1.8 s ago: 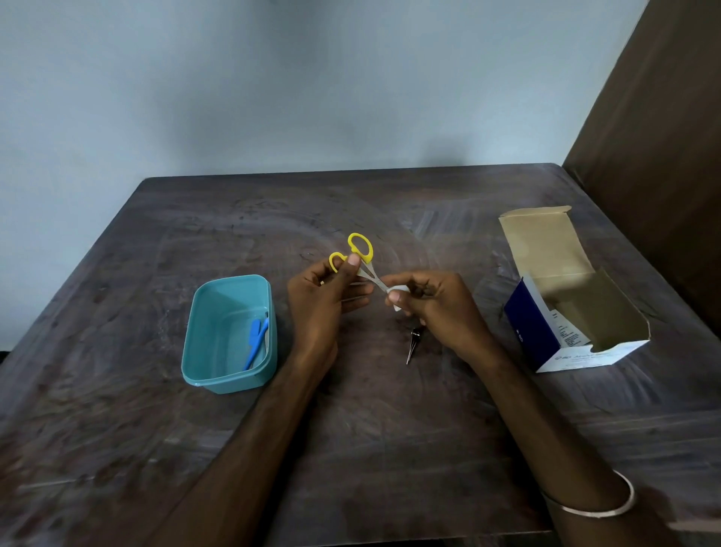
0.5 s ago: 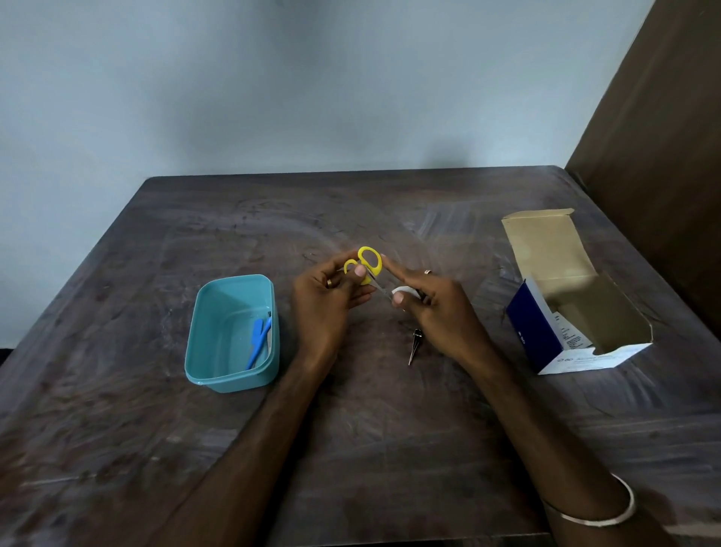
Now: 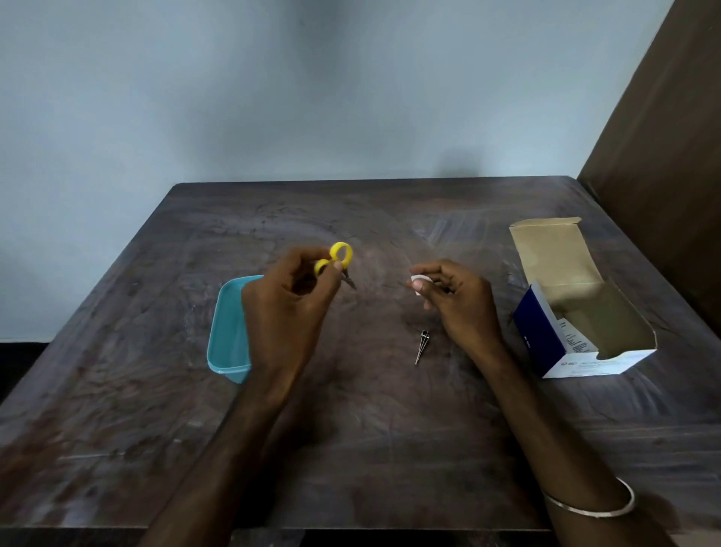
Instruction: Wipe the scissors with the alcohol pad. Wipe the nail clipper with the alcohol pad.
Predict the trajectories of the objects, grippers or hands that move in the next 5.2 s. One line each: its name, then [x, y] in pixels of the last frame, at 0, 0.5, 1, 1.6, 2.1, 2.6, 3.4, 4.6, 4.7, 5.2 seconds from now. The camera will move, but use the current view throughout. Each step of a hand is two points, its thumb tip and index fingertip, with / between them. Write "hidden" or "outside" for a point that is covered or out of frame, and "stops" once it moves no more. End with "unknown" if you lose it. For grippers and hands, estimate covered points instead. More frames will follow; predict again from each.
yellow-handled scissors: [339, 264] [256, 318] [267, 340] [268, 349] stops
white alcohol pad: [420, 281] [421, 283] [420, 284] [422, 284] [421, 282] [422, 280] [406, 287] [406, 295] [410, 289] [410, 288]
metal nail clipper: [422, 345] [422, 345] [422, 345] [422, 345] [422, 345] [408, 300] [384, 279] [405, 301] stops
left hand: [340, 259]/[335, 256] [249, 324]/[245, 313] [264, 359]/[274, 345] [276, 311]/[274, 303] [437, 336]/[408, 331] [408, 301]/[403, 301] [389, 277]/[387, 272] [406, 316]/[412, 292] stops
right hand: [416, 280]/[414, 270] [417, 282]/[414, 274] [415, 283]/[413, 275] [418, 282]/[415, 275] [423, 283]/[420, 272] [423, 278]/[420, 257] [407, 288]/[408, 261] [403, 295]/[400, 288] [408, 288]/[402, 290] [408, 288]/[402, 292]

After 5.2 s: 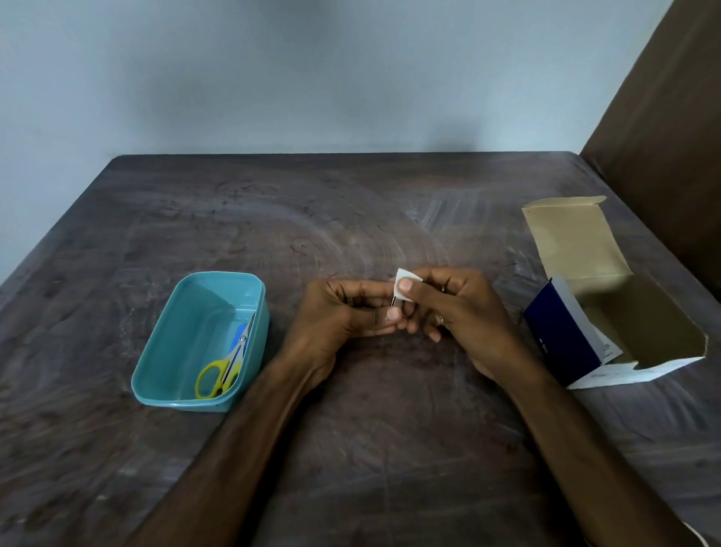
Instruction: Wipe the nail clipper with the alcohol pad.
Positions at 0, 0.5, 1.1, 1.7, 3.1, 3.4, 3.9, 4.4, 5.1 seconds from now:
metal nail clipper: [394, 302] [394, 302] [396, 306] [389, 298] [394, 274] [404, 290] [399, 295] stops
left hand: [400, 316]/[407, 292] [392, 292]/[400, 288] [396, 297]/[403, 275] [392, 299]/[389, 289] [390, 291]/[396, 286] [396, 301]/[410, 292] [395, 302]/[408, 296] [393, 299]/[406, 290] [395, 297]/[404, 294]
right hand: [404, 283]/[396, 288] [403, 282]/[395, 289] [406, 285]/[402, 277] [400, 291]/[392, 285] [413, 275]/[410, 272] [398, 287]/[409, 268] [406, 281]/[402, 287] stops

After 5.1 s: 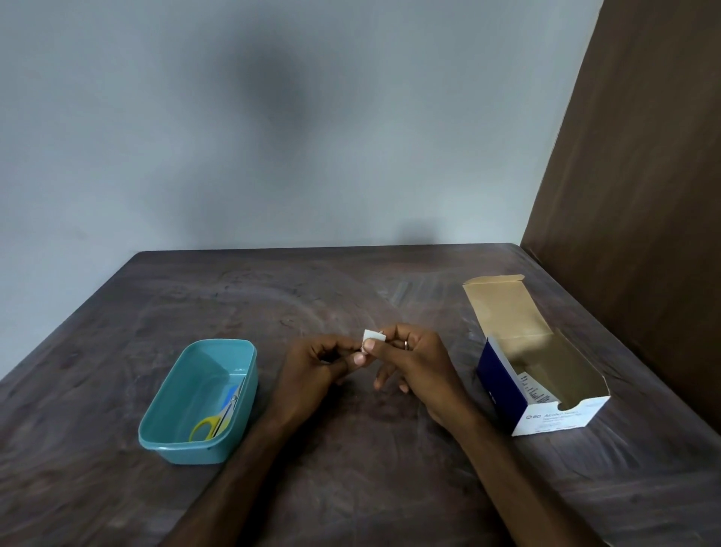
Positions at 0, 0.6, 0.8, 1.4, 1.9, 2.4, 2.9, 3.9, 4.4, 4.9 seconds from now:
white alcohol pad: [373, 339] [375, 336] [367, 347] [376, 336] [383, 329] [379, 332] [373, 342] [368, 354] stops
metal nail clipper: [364, 352] [351, 334] [348, 345] [358, 359] [364, 355] [363, 359] [357, 348] [355, 351] [353, 348] [350, 341]
left hand: [362, 356]/[369, 353] [350, 340]/[353, 339] [352, 342]/[359, 343] [361, 349]/[369, 348] [363, 351]/[372, 351] [360, 352]/[368, 351] [352, 351]/[351, 339] [355, 361]/[358, 346] [348, 359]/[352, 345] [351, 347]/[353, 331]
right hand: [367, 341]/[369, 346] [377, 334]/[380, 334] [366, 347]/[376, 335] [376, 334]/[370, 344] [384, 323]/[374, 340] [378, 327]/[366, 338] [374, 338]/[369, 335] [365, 353]/[368, 356] [364, 354]/[366, 354] [364, 349]/[367, 349]

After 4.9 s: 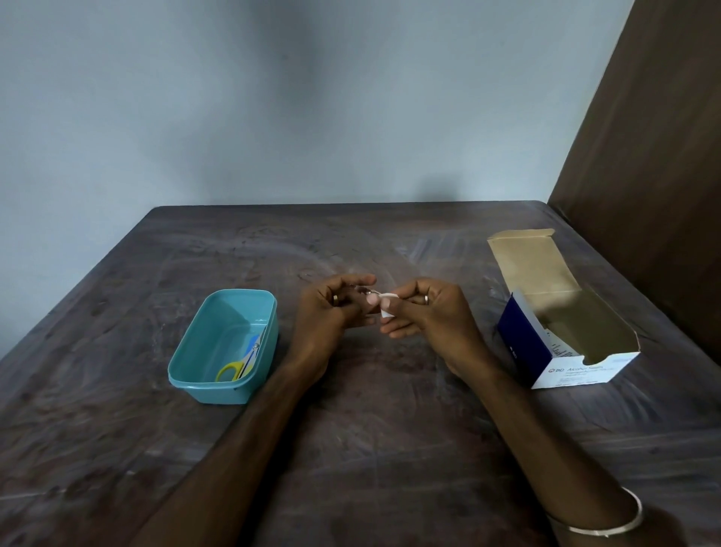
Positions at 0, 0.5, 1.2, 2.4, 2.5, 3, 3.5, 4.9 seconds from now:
metal nail clipper: [370, 293] [358, 292] [359, 296] [385, 307] [385, 306] [385, 309] [378, 299] [380, 294]
right hand: [385, 301]/[387, 302] [379, 300]/[379, 306] [382, 299]/[381, 306] [390, 307]/[375, 307] [388, 305]/[374, 306] [388, 307]/[372, 308] [386, 300]/[377, 300] [382, 306]/[381, 296]

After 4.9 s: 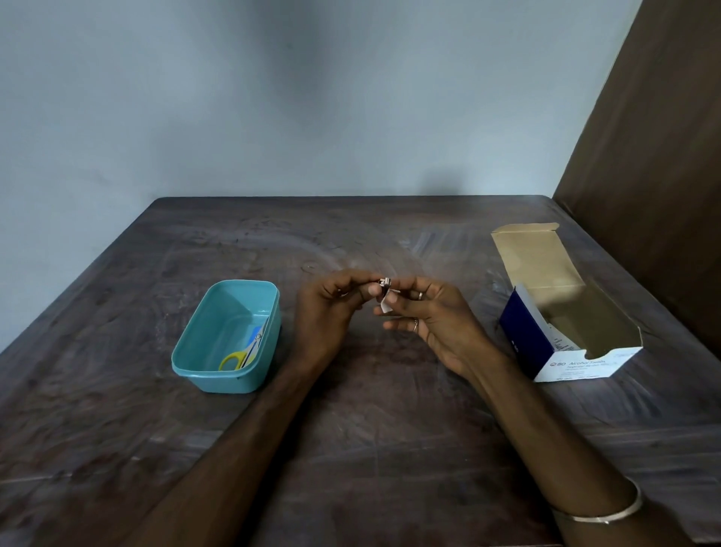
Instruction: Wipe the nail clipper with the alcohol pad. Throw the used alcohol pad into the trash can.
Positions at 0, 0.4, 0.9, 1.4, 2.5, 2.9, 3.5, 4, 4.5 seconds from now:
white alcohol pad: [389, 301] [389, 299] [405, 282] [396, 295] [402, 285] [407, 281] [399, 288] [396, 296] [492, 295]
metal nail clipper: [383, 286] [387, 285] [382, 285] [382, 293] [383, 291] [366, 282] [243, 295] [249, 325] [256, 364]
left hand: [375, 287]/[380, 277] [379, 286]/[388, 274] [379, 285]/[385, 279] [368, 296]/[385, 284] [375, 295]/[383, 287] [368, 288]/[371, 271] [251, 299]/[242, 279] [243, 330]/[248, 327] [440, 291]/[422, 277]
right hand: [385, 298]/[383, 288] [386, 294]/[388, 290] [403, 280]/[402, 273] [393, 290]/[388, 288] [401, 279]/[399, 276] [410, 279]/[409, 271] [404, 283]/[401, 280] [400, 291]/[397, 284] [506, 292]/[503, 283]

